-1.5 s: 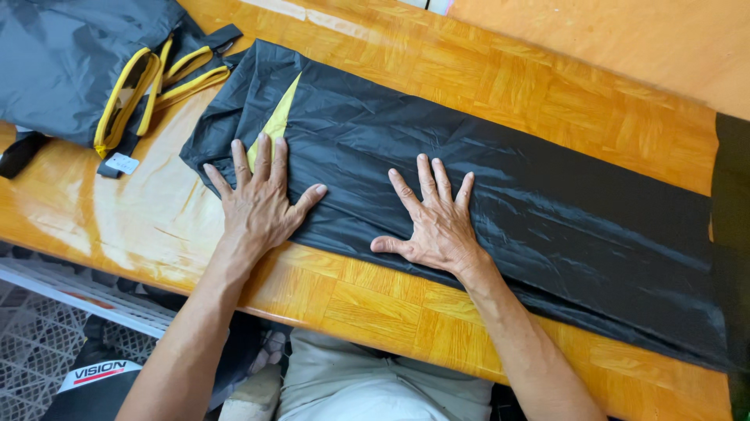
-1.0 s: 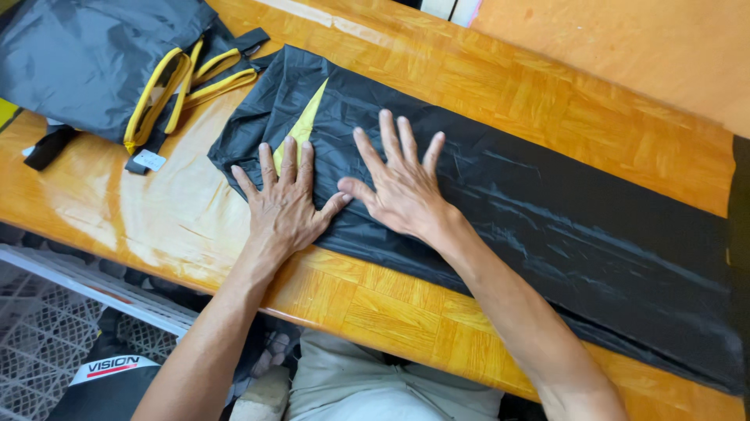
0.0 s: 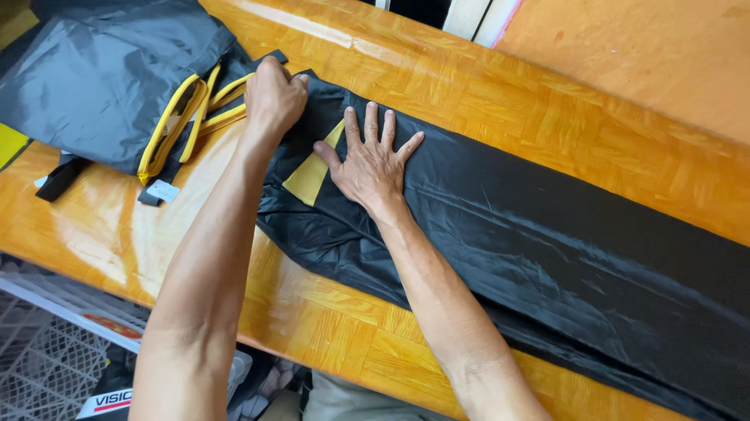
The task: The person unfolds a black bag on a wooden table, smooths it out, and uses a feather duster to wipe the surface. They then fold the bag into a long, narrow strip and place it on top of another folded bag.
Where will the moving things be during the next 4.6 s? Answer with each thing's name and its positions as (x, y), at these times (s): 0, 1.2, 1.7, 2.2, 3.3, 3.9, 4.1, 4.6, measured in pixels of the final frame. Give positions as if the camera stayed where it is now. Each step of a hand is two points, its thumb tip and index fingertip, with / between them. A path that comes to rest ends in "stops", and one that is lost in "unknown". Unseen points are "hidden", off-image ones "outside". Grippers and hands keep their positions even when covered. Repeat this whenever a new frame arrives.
black bag with yellow triangle: (486, 237) (480, 232) (475, 227) (475, 230) (474, 231) (473, 229) (472, 228) (474, 236)
left hand: (303, 76)/(287, 84) (309, 85)/(311, 77) (370, 119)/(368, 103) (363, 118)/(329, 81) (345, 141)/(324, 84) (355, 202)/(320, 146) (358, 209)/(324, 142) (356, 208)/(332, 150)
right hand: (317, 145)/(350, 108) (302, 157)/(347, 109) (316, 166)/(345, 116) (310, 160)/(350, 111) (336, 153)/(348, 112) (332, 142)/(348, 111) (333, 133)/(350, 107) (316, 227)/(348, 161)

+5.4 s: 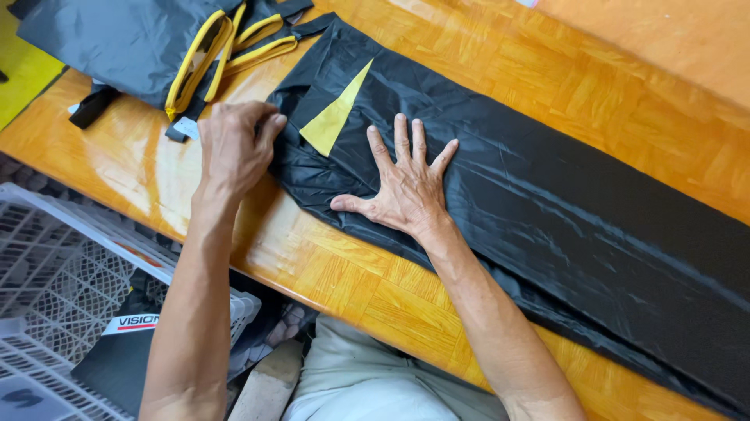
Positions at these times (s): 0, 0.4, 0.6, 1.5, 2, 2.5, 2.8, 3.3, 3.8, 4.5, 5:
black bag with yellow triangle: (504, 210) (496, 204) (495, 201) (497, 203) (497, 203) (498, 204) (501, 195) (507, 199) (496, 203) (491, 205) (488, 201)
left hand: (285, 121)/(281, 110) (267, 129)/(262, 112) (269, 128)/(259, 109) (259, 123)/(230, 87) (290, 158)/(231, 122) (301, 138)/(271, 94) (372, 159)/(368, 118) (428, 111)/(412, 68) (398, 76)/(388, 36) (403, 83)/(391, 50) (412, 85)/(392, 49)
right hand: (332, 207)/(371, 130) (332, 207)/(371, 130) (331, 209)/(371, 131) (333, 209)/(374, 132) (332, 209)/(373, 132) (333, 211)/(373, 132) (339, 209)/(373, 129) (334, 207)/(376, 125) (383, 129)/(406, 105) (434, 115)/(475, 91) (463, 125)/(506, 109)

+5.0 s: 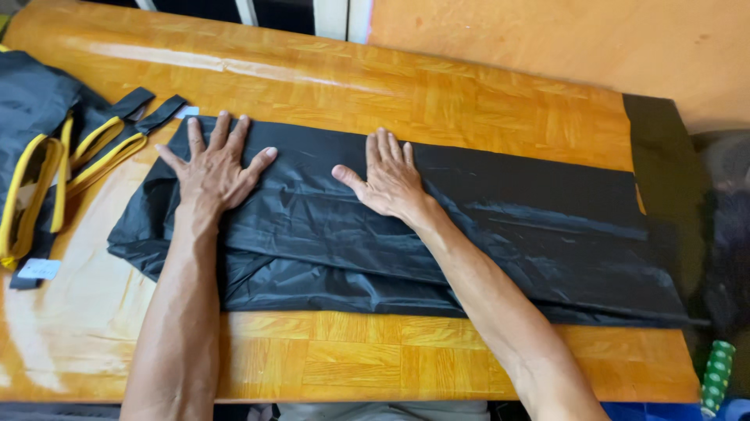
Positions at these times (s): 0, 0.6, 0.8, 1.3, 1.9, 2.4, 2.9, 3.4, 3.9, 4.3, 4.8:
black bag with yellow triangle: (387, 225) (395, 223) (392, 219) (390, 224) (389, 223) (396, 227) (392, 226) (401, 226) (419, 220) (408, 224) (393, 225)
left hand: (273, 148)/(245, 118) (278, 145)/(246, 117) (276, 146)/(247, 117) (273, 148)/(245, 119) (268, 143)/(230, 114) (321, 214)/(294, 173) (323, 251)/(284, 192) (323, 246)/(278, 190) stops
right hand: (335, 168)/(372, 138) (500, 181)/(533, 152) (562, 183)/(599, 164) (466, 153)/(506, 119) (274, 211)/(300, 157) (290, 213)/(300, 158) (288, 236)/(310, 182) (413, 292)/(433, 222) (559, 296)/(572, 239) (566, 279)/(582, 239) (357, 269)/(375, 204)

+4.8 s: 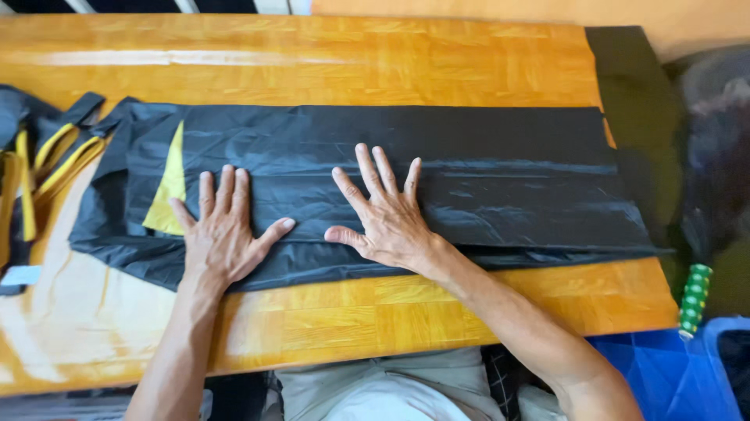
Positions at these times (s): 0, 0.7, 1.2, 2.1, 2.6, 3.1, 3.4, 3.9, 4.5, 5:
black bag with yellow triangle: (357, 191) (367, 193) (370, 194) (369, 192) (365, 185) (378, 210) (373, 220) (375, 226) (369, 223) (376, 227)
left hand: (290, 222)/(242, 170) (208, 218)/(163, 188) (340, 210)/(325, 172) (418, 248)/(408, 209) (426, 252)/(404, 205) (420, 251)/(397, 201) (401, 246)/(392, 227) (377, 264)/(340, 235) (373, 262)/(350, 225) (365, 264)/(330, 233)
right hand: (324, 236)/(336, 172) (319, 257)/(325, 184) (344, 207)/(343, 165) (366, 137)/(378, 98) (383, 123)/(379, 109) (392, 198)/(393, 198) (407, 240)/(397, 237) (404, 244)/(393, 241) (355, 194)/(359, 171) (349, 239)/(354, 176)

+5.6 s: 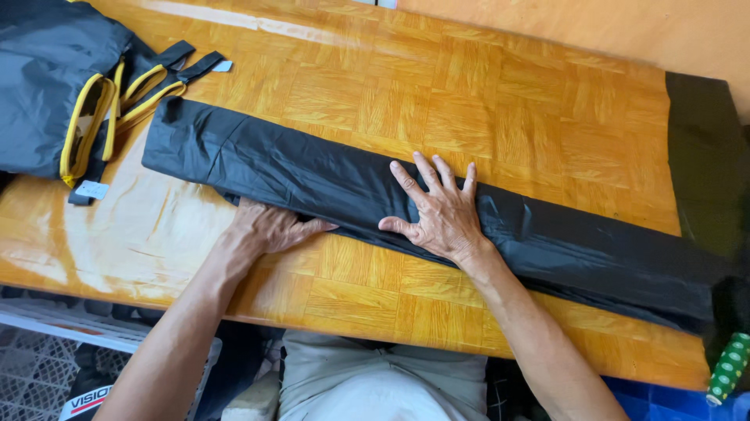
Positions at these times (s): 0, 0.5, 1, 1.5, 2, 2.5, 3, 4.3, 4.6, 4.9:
black bag with yellow triangle: (422, 210) (422, 211) (426, 212) (429, 212) (422, 211) (412, 207) (418, 208) (396, 206) stops
left hand: (333, 219)/(334, 186) (294, 218)/(269, 170) (411, 204)/(405, 162) (376, 185)/(356, 148) (353, 179)/(319, 137) (321, 167)/(278, 124) (289, 151)/(266, 122) (224, 114)/(214, 104) (180, 103)/(189, 89) (184, 113)/(192, 93)
right hand: (380, 227)/(392, 165) (379, 237)/(392, 167) (384, 232)/(395, 170) (378, 233)/(391, 168) (362, 225)/(381, 164) (316, 218)/(327, 157) (315, 219)/(327, 155) (230, 206)/(233, 147) stops

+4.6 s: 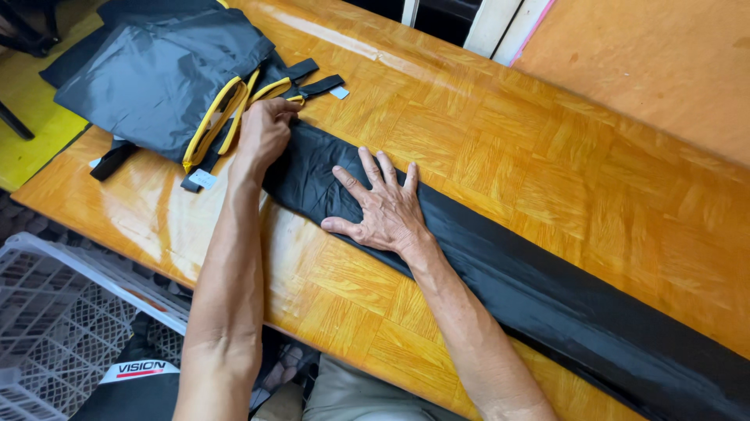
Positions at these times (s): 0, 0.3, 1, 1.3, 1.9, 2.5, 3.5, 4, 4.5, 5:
black bag with yellow triangle: (478, 262) (478, 260) (476, 257) (477, 259) (482, 263) (494, 272) (479, 261) (495, 272) (508, 277) (504, 274)
left hand: (292, 114)/(302, 104) (294, 125)/(307, 108) (270, 95)/(282, 101) (294, 114)/(290, 102) (383, 177)/(375, 143) (397, 215)/(385, 160) (456, 275)/(471, 211) (558, 314)/(572, 256) (553, 336)/(583, 278) (555, 339)/(581, 279)
right hand: (323, 227)/(336, 169) (324, 226)/(336, 169) (324, 223)/(335, 167) (324, 225)/(336, 168) (334, 227)/(354, 160) (404, 284)/(437, 209) (460, 283)/(505, 220) (542, 284)/(577, 253) (590, 301)/(614, 278) (667, 322)/(706, 318)

